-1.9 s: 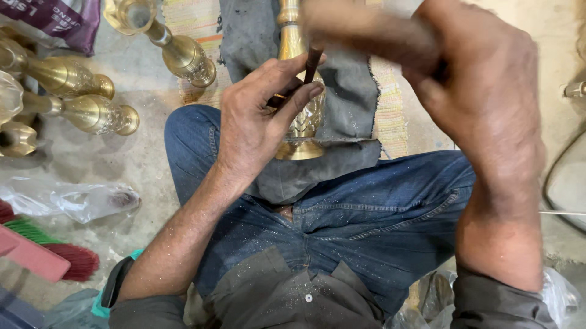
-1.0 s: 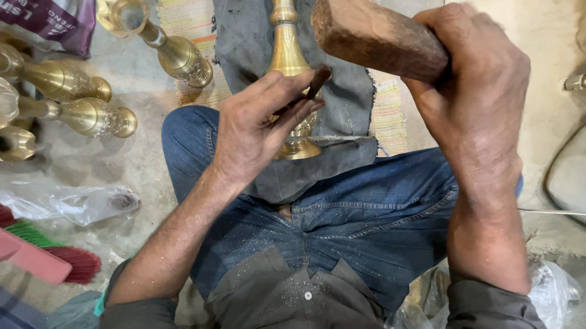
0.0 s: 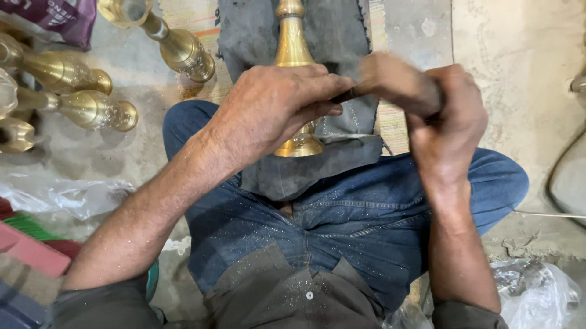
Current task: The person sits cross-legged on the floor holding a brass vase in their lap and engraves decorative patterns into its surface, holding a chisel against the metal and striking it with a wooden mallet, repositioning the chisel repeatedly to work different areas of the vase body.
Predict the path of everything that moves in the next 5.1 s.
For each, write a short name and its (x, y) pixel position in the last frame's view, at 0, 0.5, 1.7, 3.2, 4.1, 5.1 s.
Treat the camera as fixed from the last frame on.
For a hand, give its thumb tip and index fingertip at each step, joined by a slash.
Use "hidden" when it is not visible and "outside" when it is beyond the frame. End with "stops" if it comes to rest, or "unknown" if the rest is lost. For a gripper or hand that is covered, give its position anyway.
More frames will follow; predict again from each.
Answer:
wooden mallet stick: (410, 90) (454, 70) (340, 41) (359, 37) (338, 79) (359, 70)
dark metal chisel: (337, 97) (335, 97) hidden (243, 36) (251, 38) (233, 127)
engraved brass vase: (294, 57) (294, 57) (294, 57) (296, 64) (295, 81) (302, 67)
left hand: (337, 110)/(349, 82) (331, 116)/(341, 85) (297, 101)/(281, 98) (254, 37)/(246, 16) (259, 37)/(253, 21) (237, 121)/(238, 111)
right hand: (405, 87)/(427, 80) (418, 94)/(439, 73) (407, 32)/(398, 10) (332, 66)/(337, 53) (320, 109)/(329, 70) (326, 75)/(332, 64)

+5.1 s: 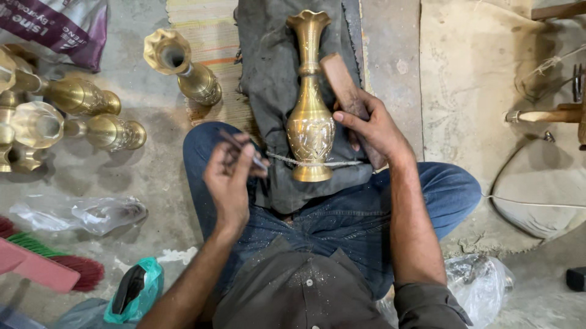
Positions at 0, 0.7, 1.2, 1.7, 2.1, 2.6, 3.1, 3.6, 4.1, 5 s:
wooden mallet stick: (353, 108) (350, 102) (343, 106) (343, 110) (364, 64) (363, 37) (381, 41) (368, 51) (365, 61) (384, 44)
dark metal chisel: (244, 150) (258, 169) (268, 119) (308, 86) (310, 84) (314, 86) stops
left hand: (249, 146)/(248, 136) (266, 170)/(262, 157) (283, 130)/(277, 110) (317, 106)/(310, 76) (320, 98)/(313, 81) (321, 101)/(315, 80) (319, 103)/(310, 82) (320, 103)/(310, 77) (321, 102)/(312, 77) (319, 106)/(313, 80)
right hand: (327, 111)/(329, 100) (320, 100)/(322, 83) (313, 107)/(314, 91) (326, 118)/(328, 102) (357, 88)/(370, 66) (375, 52)/(384, 34) (365, 61)/(385, 51) (366, 69)/(380, 48) (372, 68)/(382, 48) (375, 60)/(389, 51)

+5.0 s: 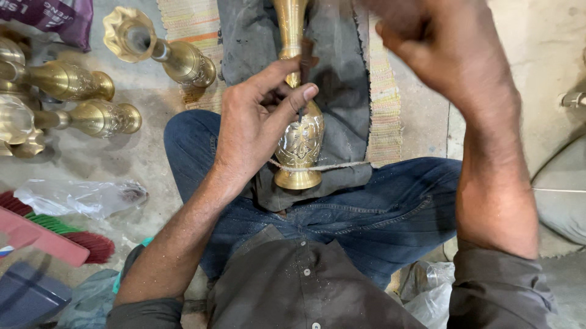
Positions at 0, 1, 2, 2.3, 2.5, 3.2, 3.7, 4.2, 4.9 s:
wooden mallet stick: (398, 13) (426, 32) (384, 50) (369, 50) (375, 31) (394, 10) (370, 34) (371, 25) (337, 108)
dark metal chisel: (304, 75) (321, 80) (316, 75) (285, 83) (293, 83) (300, 84) (299, 83) (288, 80) (264, 53)
left hand: (312, 95)/(306, 63) (325, 103)/(318, 69) (317, 97)/(312, 62) (294, 102)/(287, 69) (301, 105)/(295, 71) (308, 105)/(306, 71) (306, 104)/(305, 69) (290, 95)/(290, 68) (275, 60)/(263, 32)
right hand: (386, 35)/(404, 23) (381, 53)/(405, 57) (387, 67)/(406, 47) (374, 63)/(384, 38) (386, 39)/(393, 23) (383, 39)/(406, 21) (375, 41)/(394, 18) (359, 61)/(380, 37) (318, 131)/(327, 105)

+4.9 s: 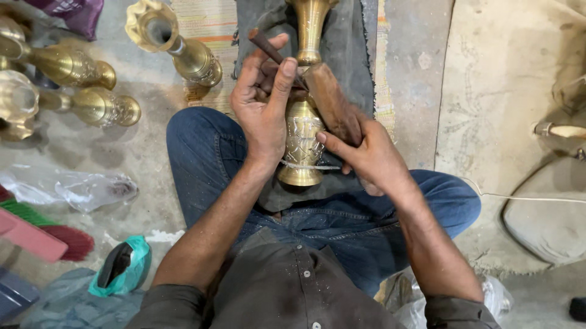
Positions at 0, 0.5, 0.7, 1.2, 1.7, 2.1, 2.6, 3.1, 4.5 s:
wooden mallet stick: (339, 117) (364, 60) (372, 52) (348, 70) (335, 75) (333, 75) (345, 82) (344, 84) (340, 79)
dark metal chisel: (277, 58) (294, 100) (287, 104) (285, 110) (283, 110) (281, 109) (284, 110) hidden (286, 111)
engraved brass vase: (303, 110) (319, 121) stops
left hand: (287, 65)/(278, 38) (307, 109)/(290, 87) (303, 113)/(285, 99) (300, 111)/(281, 112) (298, 113)/(280, 109) (296, 110)/(275, 109) (298, 110)/(277, 118) (295, 112)/(281, 113) (297, 110)/(280, 114)
right hand: (320, 137)/(328, 114) (369, 83)/(380, 57) (397, 52)/(390, 38) (418, 44)/(401, 40) (409, 44)/(386, 28) (411, 49)/(396, 33) (427, 55)/(410, 42) (412, 59)/(395, 42) (431, 54)/(414, 44)

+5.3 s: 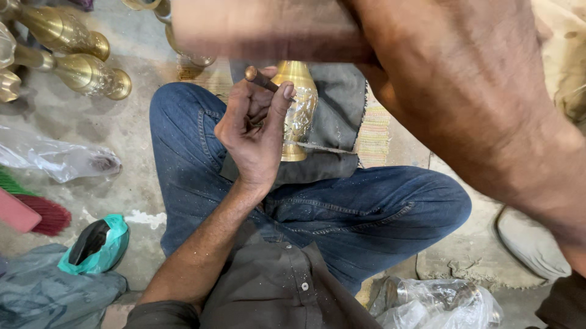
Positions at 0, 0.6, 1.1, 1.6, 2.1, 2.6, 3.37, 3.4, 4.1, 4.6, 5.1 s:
wooden mallet stick: (320, 29) (328, 43) (328, 54) (323, 41) (336, 58) (338, 57) (337, 57) (335, 58) (330, 54) (330, 41) (345, 60)
dark metal chisel: (268, 84) (274, 90) (272, 89) (270, 87) hidden hidden hidden hidden (278, 93) (270, 89) hidden
right hand: (390, 22)/(379, 3) (396, 23)/(386, 6) (389, 30)/(376, 14) (398, 50)/(386, 31) (393, 55)/(385, 34) (389, 52)/(383, 28) (386, 46)/(381, 18) (386, 47)/(381, 18) (388, 58)/(384, 29) (384, 53)/(382, 18) (380, 59)/(381, 20)

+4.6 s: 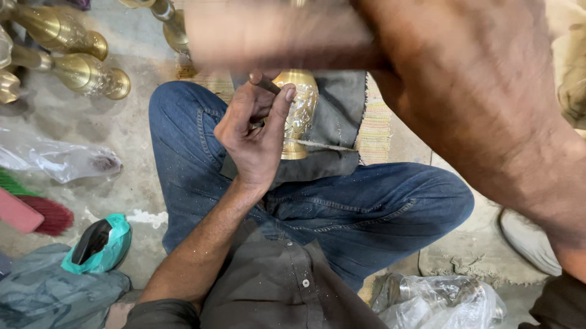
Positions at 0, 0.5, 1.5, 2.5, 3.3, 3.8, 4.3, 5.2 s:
wooden mallet stick: (330, 37) (345, 56) (347, 58) (351, 34) (363, 54) (360, 58) (361, 61) (360, 55)
dark metal chisel: (270, 87) hidden hidden (279, 91) hidden hidden (281, 97) (281, 95)
left hand: (288, 93)/(274, 80) (293, 95)/(277, 84) (291, 98)/(280, 91) (296, 98)/(283, 86) (296, 98)/(282, 90) (297, 104)/(284, 94) (293, 101)/(280, 95) (295, 102)/(281, 101)
right hand: (385, 48)/(382, 12) (381, 55)/(382, 15) (417, 42)/(404, 37) (412, 49)/(404, 37) (409, 50)/(404, 33) (404, 49)/(401, 27) (409, 60)/(409, 35) (404, 57)/(404, 27)

